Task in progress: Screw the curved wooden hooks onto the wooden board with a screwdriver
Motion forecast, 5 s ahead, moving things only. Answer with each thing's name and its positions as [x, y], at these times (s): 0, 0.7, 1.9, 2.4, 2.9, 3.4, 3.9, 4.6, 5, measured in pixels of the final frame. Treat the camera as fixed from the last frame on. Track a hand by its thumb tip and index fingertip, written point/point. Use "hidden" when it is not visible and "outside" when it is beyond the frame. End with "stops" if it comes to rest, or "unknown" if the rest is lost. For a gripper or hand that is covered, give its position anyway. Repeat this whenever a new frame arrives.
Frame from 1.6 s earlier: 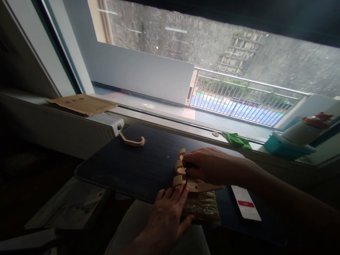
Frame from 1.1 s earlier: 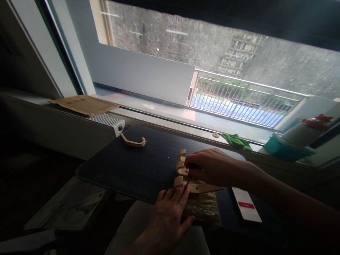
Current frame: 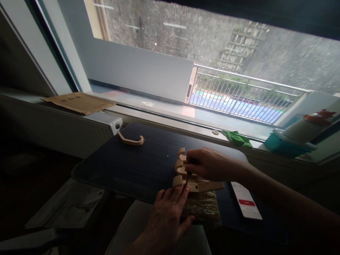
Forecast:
black-handled screwdriver: [189, 174] [188, 174] [190, 173] [191, 174] [210, 179] [199, 203] [197, 202] [202, 200] [201, 202]
left hand: [189, 215]/[190, 187] [189, 216]/[190, 187] [189, 216]/[190, 187] [189, 216]/[190, 187] [184, 223]/[191, 194] [180, 193]/[180, 179] [180, 193]/[182, 183] [185, 194]/[186, 183] [187, 193]/[187, 187]
right hand: [187, 168]/[193, 170] [185, 169]/[190, 170] [192, 171]/[196, 175] [194, 176]/[195, 178] [215, 185]/[210, 179] [204, 214]/[200, 197] [205, 212]/[199, 195] [209, 213]/[201, 196] [208, 215]/[200, 198]

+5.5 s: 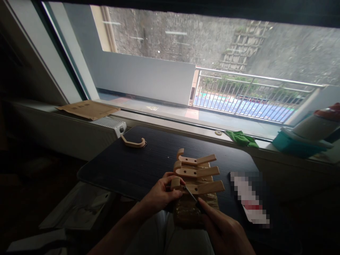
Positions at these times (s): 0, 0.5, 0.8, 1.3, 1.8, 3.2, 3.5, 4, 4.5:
black-handled screwdriver: [199, 205] [198, 205] [198, 206] [203, 209] [201, 183] [187, 176] [183, 178] [185, 178] [188, 176]
left hand: [184, 194]/[185, 187] [184, 195]/[185, 188] [184, 194]/[185, 188] [167, 206]/[172, 196] [187, 223]/[188, 192] [186, 221]/[189, 190] [187, 220]/[189, 189] [189, 222]/[188, 191] [187, 222]/[188, 192]
right hand: [206, 219]/[198, 200] [207, 220]/[197, 200] [207, 218]/[197, 200] [207, 224]/[200, 203] [205, 180]/[207, 181] [188, 166]/[192, 173] [182, 168]/[188, 173] [183, 168]/[187, 167] [185, 165]/[189, 167]

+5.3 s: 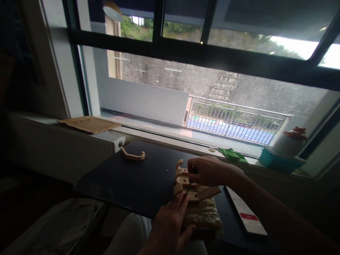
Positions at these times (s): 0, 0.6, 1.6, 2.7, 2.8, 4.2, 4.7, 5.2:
black-handled screwdriver: [191, 180] [190, 179] [190, 179] [204, 197] [202, 201] [203, 185] [197, 185] [195, 185]
left hand: [188, 226]/[188, 197] [189, 225]/[189, 196] [189, 225]/[189, 197] [177, 218]/[180, 200] [175, 207]/[173, 189] [174, 213]/[178, 198] [193, 234]/[190, 200] [191, 231]/[190, 197]
right hand: [190, 175]/[192, 176] [191, 178]/[192, 175] [192, 176]/[193, 178] [208, 201]/[202, 194] [206, 205]/[198, 197] [207, 188]/[203, 184] [200, 183]/[201, 184] [198, 184]/[198, 184]

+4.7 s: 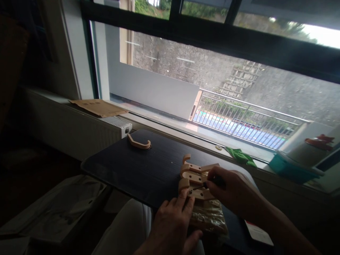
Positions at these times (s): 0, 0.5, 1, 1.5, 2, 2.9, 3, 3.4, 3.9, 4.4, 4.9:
black-handled screwdriver: [206, 184] [203, 184] [198, 177] stops
left hand: [196, 233]/[194, 198] [194, 230]/[195, 194] [193, 228]/[194, 193] stops
right hand: [209, 183]/[210, 184] [208, 183]/[206, 183] [196, 173]/[199, 174] [198, 173]/[198, 175] [199, 175]/[199, 176] [201, 174]/[198, 175] [199, 172]/[199, 175] [200, 177]/[196, 176] [198, 172]/[200, 175] [201, 172]/[199, 174] [200, 176]/[197, 176]

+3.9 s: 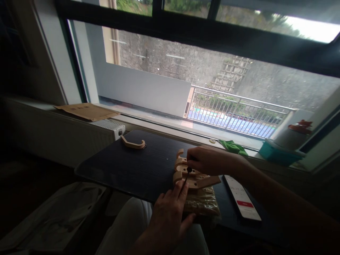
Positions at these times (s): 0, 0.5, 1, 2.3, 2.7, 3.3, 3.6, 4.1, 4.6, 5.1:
right hand: [188, 164]/[191, 166] [191, 164]/[190, 166] [190, 167]/[188, 167] [194, 170]/[191, 169] [191, 166]/[192, 168] [191, 165]/[191, 167] [191, 167]/[191, 167] [190, 165]/[191, 167] [192, 168]/[191, 169] [190, 165]/[189, 162]

